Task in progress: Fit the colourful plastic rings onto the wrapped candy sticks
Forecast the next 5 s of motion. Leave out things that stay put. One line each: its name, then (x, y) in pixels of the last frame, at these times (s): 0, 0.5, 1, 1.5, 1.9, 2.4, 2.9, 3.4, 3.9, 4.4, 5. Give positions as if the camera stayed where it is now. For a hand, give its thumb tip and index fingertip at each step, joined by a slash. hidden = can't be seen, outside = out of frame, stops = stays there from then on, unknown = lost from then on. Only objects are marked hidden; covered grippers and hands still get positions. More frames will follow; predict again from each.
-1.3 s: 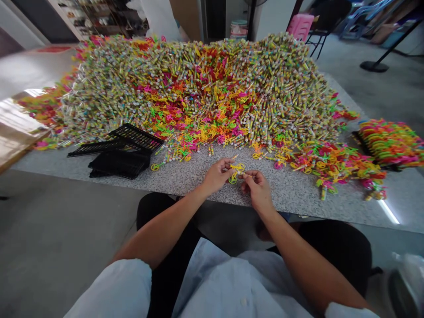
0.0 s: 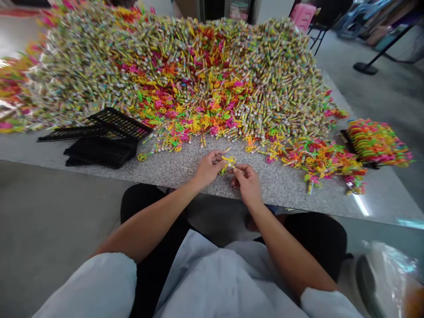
yellow plastic rings: (227, 164) (228, 164) (225, 164) (230, 164) (233, 160) (267, 151) hidden hidden hidden hidden hidden
wrapped candy stick: (235, 169) (236, 169) (229, 169) (235, 169) (233, 167) (273, 160) hidden hidden hidden hidden hidden
orange-yellow plastic rings: hidden hidden hidden hidden hidden hidden hidden (226, 128) (202, 148) (221, 160) (221, 165)
wrapped candy stick: hidden hidden hidden hidden hidden hidden hidden hidden (246, 147) (227, 165) (231, 168)
left hand: (226, 162)/(225, 155) (227, 163)/(224, 155) (223, 161)/(220, 153) (226, 157)/(227, 162) (229, 164)/(226, 172) (220, 154)/(218, 158) (248, 145)/(255, 139) (228, 135)/(225, 137) (205, 147)/(208, 149) (219, 167)/(220, 167) (218, 168)/(219, 168)
right hand: (237, 169)/(237, 167) (236, 169)/(237, 167) (229, 174)/(227, 167) (233, 170)/(233, 165) (234, 171)/(232, 163) (269, 156)/(269, 155) (252, 169)/(249, 166) (260, 155)/(259, 154) (251, 151)/(250, 148) (226, 168)/(223, 161) (231, 170)/(227, 164)

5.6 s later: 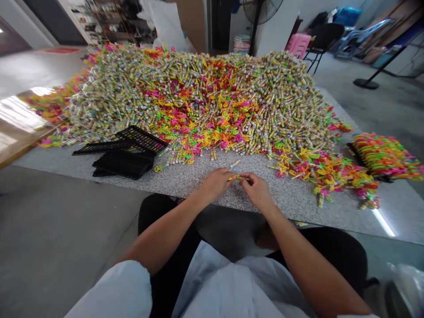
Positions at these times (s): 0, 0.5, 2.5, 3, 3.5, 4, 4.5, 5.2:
orange-yellow plastic rings: (235, 178) (243, 165) (263, 170) hidden hidden hidden hidden hidden
wrapped candy stick: (242, 178) (247, 173) (267, 177) hidden hidden hidden hidden hidden
wrapped candy stick: (235, 164) (235, 164) (235, 164) (235, 162) (243, 170) (246, 171) (245, 174) (238, 179)
left hand: (235, 181)/(237, 181) (239, 177)/(243, 167) (232, 171)/(232, 170) (195, 150)/(193, 142) unknown
right hand: (243, 180)/(239, 176) (248, 179)/(246, 171) (267, 171)/(268, 174) (241, 165)/(238, 159) (244, 173)/(244, 172) (246, 173)/(246, 170) (244, 174)/(244, 172) (240, 181)/(235, 177)

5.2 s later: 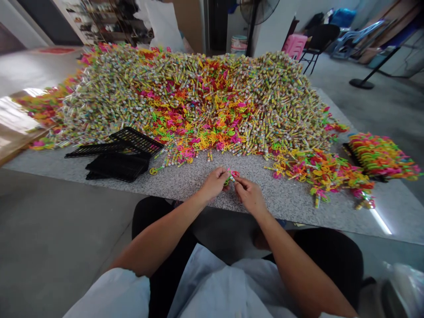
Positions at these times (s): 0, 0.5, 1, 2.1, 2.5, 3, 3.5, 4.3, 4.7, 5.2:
orange and pink plastic rings: hidden hidden hidden hidden (172, 143) (207, 155) (223, 171) (229, 168) (232, 169) (232, 172)
wrapped candy stick: (210, 155) (210, 155) (210, 155) (210, 155) (218, 161) (229, 168) (229, 183) (234, 178) stops
left hand: (231, 172)/(229, 177) (237, 177)/(234, 181) (237, 176)/(236, 181) (190, 156)/(187, 150) (178, 145)/(173, 145) (211, 151)/(208, 152) (230, 168)/(226, 169) (226, 164)/(226, 167) (227, 165)/(227, 169) (228, 167)/(227, 173)
right hand: (236, 182)/(231, 178) (239, 189)/(234, 182) (242, 181)/(238, 174) (243, 164)/(240, 163) (209, 154)/(214, 153) (230, 172)/(231, 174) (229, 186)/(228, 186) (235, 180)/(234, 179) (237, 178)/(235, 176) (235, 181)/(232, 177)

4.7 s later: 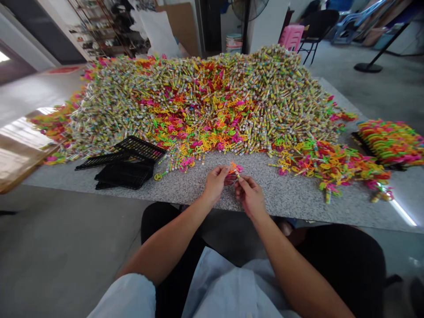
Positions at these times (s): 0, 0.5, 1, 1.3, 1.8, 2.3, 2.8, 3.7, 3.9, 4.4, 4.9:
orange and pink plastic rings: (235, 170) (235, 173) (236, 172) (239, 170) (240, 171) (283, 160) hidden hidden hidden hidden hidden
left hand: (229, 167)/(230, 170) (230, 168)/(230, 174) (232, 169)/(232, 174) (236, 171)/(237, 178) (238, 173)/(238, 181) (218, 160)/(217, 159) (199, 157)/(195, 145) (217, 162)/(216, 168) (221, 164)/(220, 169) (220, 174)/(215, 179) (222, 167)/(221, 169)
right hand: (241, 178)/(238, 177) (239, 182)/(236, 178) (237, 183)/(232, 178) (242, 181)/(239, 173) (243, 180)/(239, 175) (287, 166)/(283, 170) (248, 168)/(247, 165) (236, 169)/(236, 164) (232, 166)/(232, 159) (229, 166)/(231, 159) (227, 164)/(228, 168)

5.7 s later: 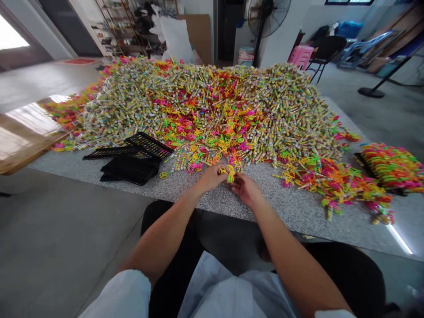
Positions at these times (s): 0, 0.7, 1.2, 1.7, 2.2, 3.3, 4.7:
yellow plastic ring bunch: (229, 173) (235, 174) (228, 170) (219, 166) (224, 167) (227, 168) (231, 169)
left hand: (228, 174)/(229, 174) (230, 167)/(231, 169) (228, 172)/(227, 172) (223, 165)/(220, 166) (225, 164)/(226, 167) (227, 165)/(228, 169) (231, 168)/(230, 174)
right hand: (237, 173)/(235, 174) (231, 178)/(232, 171) (227, 181)/(228, 166) (240, 172)/(242, 176) (240, 168)/(241, 167) (235, 172)/(234, 170) (238, 173)/(236, 175)

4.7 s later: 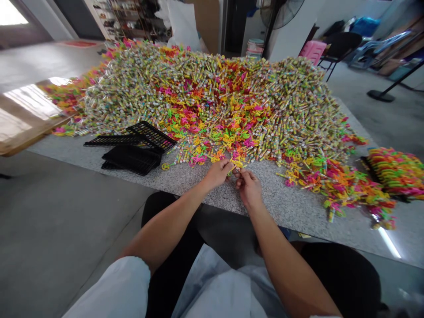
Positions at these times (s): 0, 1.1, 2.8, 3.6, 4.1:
left hand: (235, 164)/(234, 170) (240, 167)/(238, 174) (232, 158)/(231, 161) (232, 159)/(231, 163) (237, 163)/(235, 167)

